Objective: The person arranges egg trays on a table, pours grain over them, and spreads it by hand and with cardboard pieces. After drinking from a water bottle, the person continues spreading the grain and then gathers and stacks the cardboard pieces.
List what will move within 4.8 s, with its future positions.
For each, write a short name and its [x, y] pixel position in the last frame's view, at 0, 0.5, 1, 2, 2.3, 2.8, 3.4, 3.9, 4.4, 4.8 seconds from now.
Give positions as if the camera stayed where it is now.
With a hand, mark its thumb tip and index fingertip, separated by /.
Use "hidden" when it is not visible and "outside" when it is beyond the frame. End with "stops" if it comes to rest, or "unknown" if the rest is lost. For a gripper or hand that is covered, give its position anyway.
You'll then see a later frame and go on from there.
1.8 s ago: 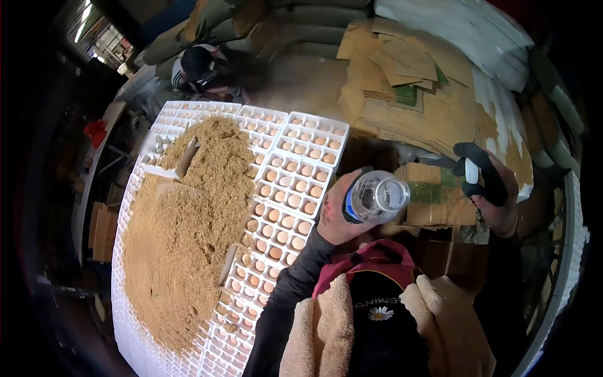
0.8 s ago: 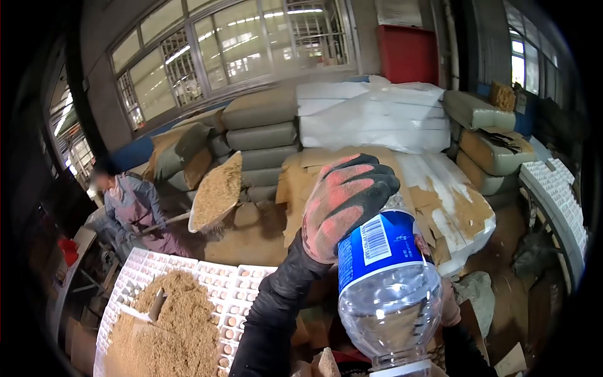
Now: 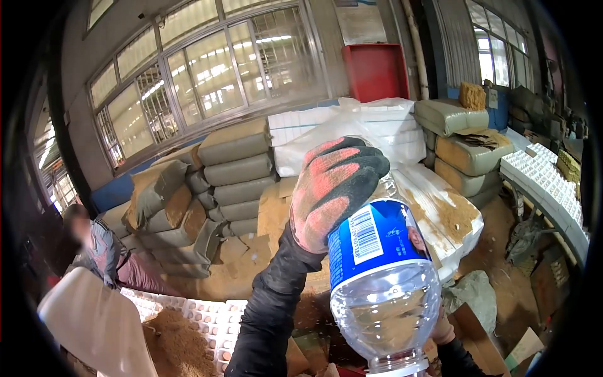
clear water bottle with blue label: [380, 256] [336, 262] [292, 268] [219, 289] [224, 289] [242, 310] [294, 343] [299, 352] [301, 341] [342, 319]
left hand: [365, 206]/[365, 167] [335, 209]/[334, 168] [299, 208]/[296, 173] [245, 219]/[225, 188] [233, 219]/[209, 205] [252, 283]/[228, 252] [299, 360]/[295, 328] [297, 369]/[300, 344] [304, 348]/[292, 331] [328, 350]/[314, 330]
right hand: [411, 317]/[411, 296] [398, 317]/[397, 296] [390, 320]/[390, 300] [372, 322]/[369, 301] [364, 321]/[360, 300] [356, 319]/[353, 294] [320, 335]/[304, 333] [335, 342]/[317, 337] [327, 320]/[331, 311] [353, 313]/[357, 302]

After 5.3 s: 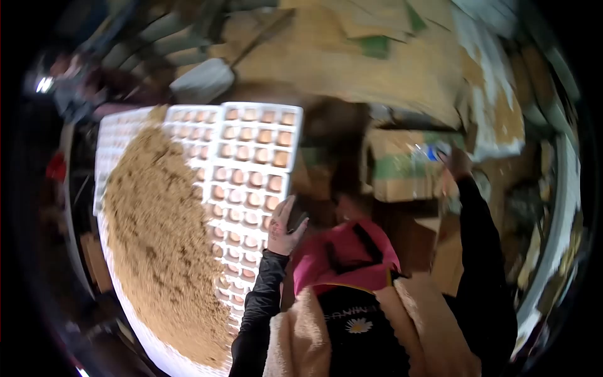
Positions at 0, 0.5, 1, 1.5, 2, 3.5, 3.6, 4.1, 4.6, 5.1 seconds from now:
clear water bottle with blue label: [429, 153] [417, 169] [417, 169] hidden hidden hidden hidden hidden hidden hidden
empty white foam tray: [101, 196] [101, 196] [103, 188] [79, 243] [111, 268] [126, 238] [125, 265] [147, 344] [199, 186] [173, 316]
left hand: [304, 220]/[294, 196] [98, 207]/[94, 212] [111, 194]/[113, 198] [92, 233]/[75, 238] [133, 292]/[119, 297] [194, 317]/[183, 311] [187, 331]/[177, 328] [208, 367]/[201, 367] [194, 364]/[183, 364] outside
right hand: [439, 153]/[452, 140] [435, 154]/[444, 136] [336, 206]/[339, 174] [239, 215]/[218, 190] [141, 264]/[113, 253] [130, 250]/[133, 246] [130, 277]/[130, 268] [167, 348]/[154, 343] [209, 210]/[205, 205] [182, 324]/[174, 317]

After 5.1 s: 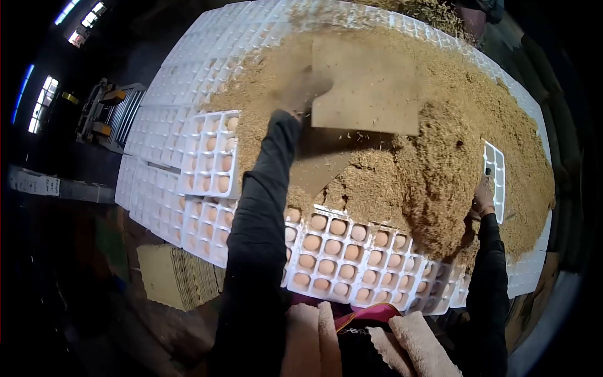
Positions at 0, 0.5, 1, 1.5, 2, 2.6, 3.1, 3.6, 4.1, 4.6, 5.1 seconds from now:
empty white foam tray: [492, 181] [410, 122] [514, 169] [421, 81] [361, 57] [436, 184] [368, 138] [290, 122] [281, 133] [290, 128] [290, 128]
brown cardboard pieces: [365, 87] [256, 69] [175, 130] [189, 156] [192, 151] [210, 168] [206, 150] [193, 106] [140, 124] [127, 164] [116, 192]
white foam tray with eggs: [213, 154] [213, 154] [213, 154] [213, 154] [213, 154] [213, 154] [213, 154] [184, 105] [174, 148] stops
left hand: [329, 83]/[331, 77] [213, 91]/[215, 83] [142, 155]/[144, 149] [152, 173]/[156, 166] [156, 160]/[160, 159] [184, 192]/[186, 184] [193, 186]/[193, 179] [159, 155]/[159, 140] [127, 142]/[127, 140] [119, 188]/[124, 185] [108, 214]/[114, 208]
right hand: [480, 187]/[484, 174] [369, 134]/[370, 130] [493, 155]/[501, 154] [384, 69]/[390, 71] [321, 89]/[317, 63] [413, 194]/[416, 172] [327, 156]/[325, 134] [244, 143]/[248, 132] [248, 174]/[243, 147] [181, 137]/[174, 126] [150, 161]/[142, 150]

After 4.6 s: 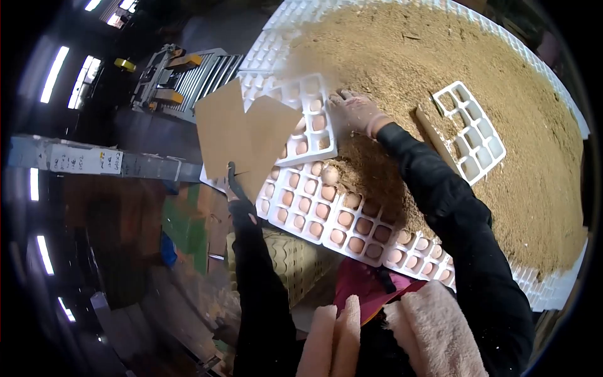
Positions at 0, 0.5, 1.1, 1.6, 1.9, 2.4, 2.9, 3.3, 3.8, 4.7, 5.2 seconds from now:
empty white foam tray: [465, 132] [465, 132] [465, 132] [465, 132] [465, 132] [440, 113] [375, 71] [312, 109] [467, 138] [431, 68] [447, 140]
brown cardboard pieces: [242, 137] [224, 173] [239, 149] [236, 151] [252, 125] [279, 113] [272, 119] [262, 119] [390, 96] [220, 174] [241, 174]
white foam tray with eggs: [303, 121] [303, 121] [303, 121] [305, 122] [505, 165] stops
brown egg: [330, 175] [330, 175] [330, 170] [304, 130] [288, 105] hidden hidden hidden hidden hidden hidden
left hand: [230, 168]/[234, 163] [206, 201]/[214, 192] [206, 165]/[214, 159] [210, 171]/[218, 165] [233, 151]/[237, 146] [261, 126]/[277, 126] [256, 140]/[262, 136] [260, 140]/[270, 135] [380, 114]/[393, 112] [206, 189]/[209, 183] [231, 191]/[232, 188]
right hand: [347, 115]/[338, 100] [305, 139]/[292, 123] [319, 173]/[316, 158] [281, 131]/[277, 111] [369, 118]/[376, 91] [437, 131]/[455, 109] [396, 93]/[401, 75] [333, 123]/[334, 110] [483, 187]/[483, 177] [408, 78]/[411, 69] [407, 155]/[414, 132]

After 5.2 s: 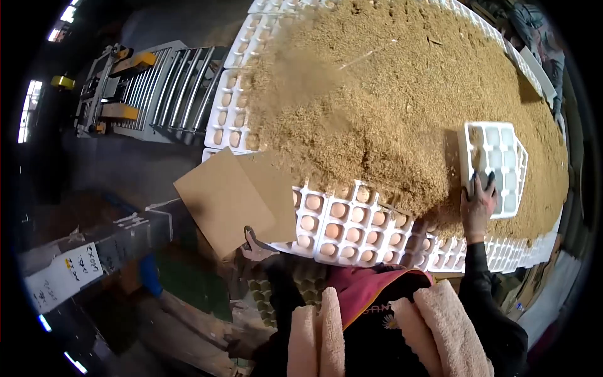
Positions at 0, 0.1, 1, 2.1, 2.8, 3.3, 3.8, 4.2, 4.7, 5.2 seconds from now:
empty white foam tray: [490, 168] [488, 183] [290, 37] [352, 84] [482, 211] [519, 245] [550, 237] [539, 214] [464, 203] [435, 207]
brown cardboard pieces: [237, 201] [237, 198] [188, 75] [473, 108] stops
white foam tray with eggs: [520, 174] [520, 174] [520, 174] [520, 174] [520, 174] [520, 174] [519, 148] [507, 133] stops
left hand: [249, 235]/[246, 230] [252, 232]/[246, 227] [178, 99]/[181, 92] [252, 212]/[243, 191] [175, 164]/[166, 161] [466, 205]/[471, 172] [507, 173]/[516, 158] [501, 209]/[505, 189] [381, 238]/[370, 221] [382, 247]/[374, 225]
right hand: [466, 186]/[476, 168] [464, 201]/[477, 186] [289, 66]/[287, 61] [357, 144]/[345, 129] [458, 244]/[468, 231] [491, 267]/[501, 261] [543, 235]/[547, 234] [528, 229]/[535, 221] [447, 241]/[452, 227] [434, 248]/[433, 239]

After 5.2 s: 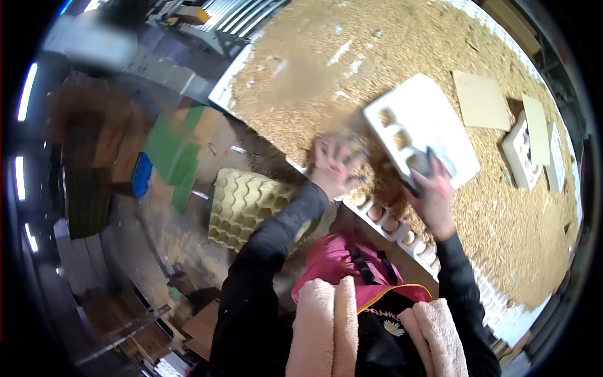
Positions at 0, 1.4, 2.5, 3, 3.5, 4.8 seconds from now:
empty white foam tray: [421, 135] outside [353, 35] [489, 208] [525, 255] [542, 235]
left hand: [356, 165]/[356, 135] [298, 49]/[291, 34] [248, 59]/[239, 51] [403, 95]/[408, 72] [475, 204]/[486, 188] [532, 108]/[528, 108]
right hand: [411, 186]/[411, 168] [375, 4]/outside [343, 77]/[340, 59] [449, 232]/[468, 225] [498, 270]/[512, 266] [521, 246]/[533, 244]

